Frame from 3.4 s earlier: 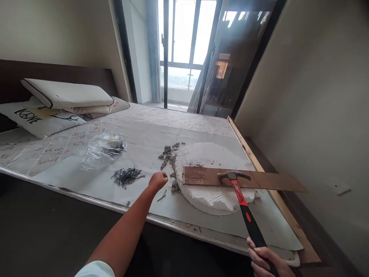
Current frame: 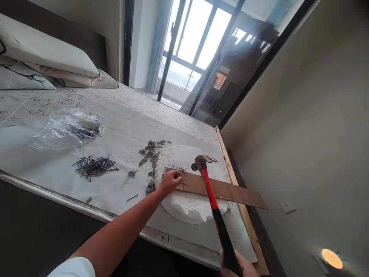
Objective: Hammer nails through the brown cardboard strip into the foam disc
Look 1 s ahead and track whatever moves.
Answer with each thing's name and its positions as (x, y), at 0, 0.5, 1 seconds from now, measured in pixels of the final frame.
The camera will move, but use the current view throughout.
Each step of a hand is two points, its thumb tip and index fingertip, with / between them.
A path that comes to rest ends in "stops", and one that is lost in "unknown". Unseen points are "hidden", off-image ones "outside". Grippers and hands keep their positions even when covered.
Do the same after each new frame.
left hand: (182, 178)/(183, 178) (153, 166)/(154, 167) (137, 195)/(136, 195)

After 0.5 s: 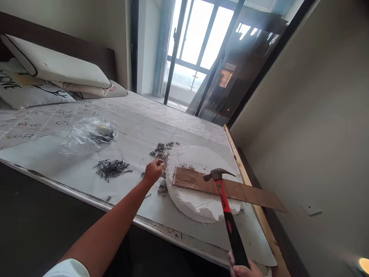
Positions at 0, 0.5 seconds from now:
left hand: (163, 166)/(164, 167) (150, 193)/(149, 193)

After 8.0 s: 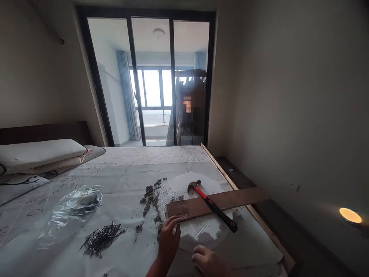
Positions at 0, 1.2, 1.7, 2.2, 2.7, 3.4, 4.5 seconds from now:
left hand: (180, 226)/(184, 223) (170, 228)/(172, 225) (170, 225)/(173, 224) (167, 218)/(171, 214) (173, 223)/(175, 220) (175, 224)/(176, 227) (170, 213)/(174, 214)

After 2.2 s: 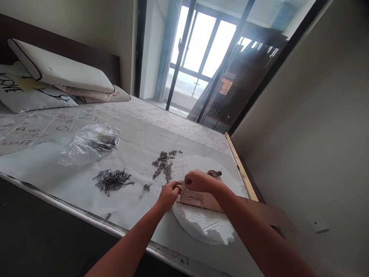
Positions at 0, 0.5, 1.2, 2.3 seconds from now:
left hand: (180, 190)/(184, 188) (185, 197)/(186, 194) (185, 198)/(184, 201) (184, 186)/(187, 190)
right hand: (190, 185)/(190, 188) (188, 197)/(188, 201) (189, 200)/(188, 199) (190, 191)/(190, 196)

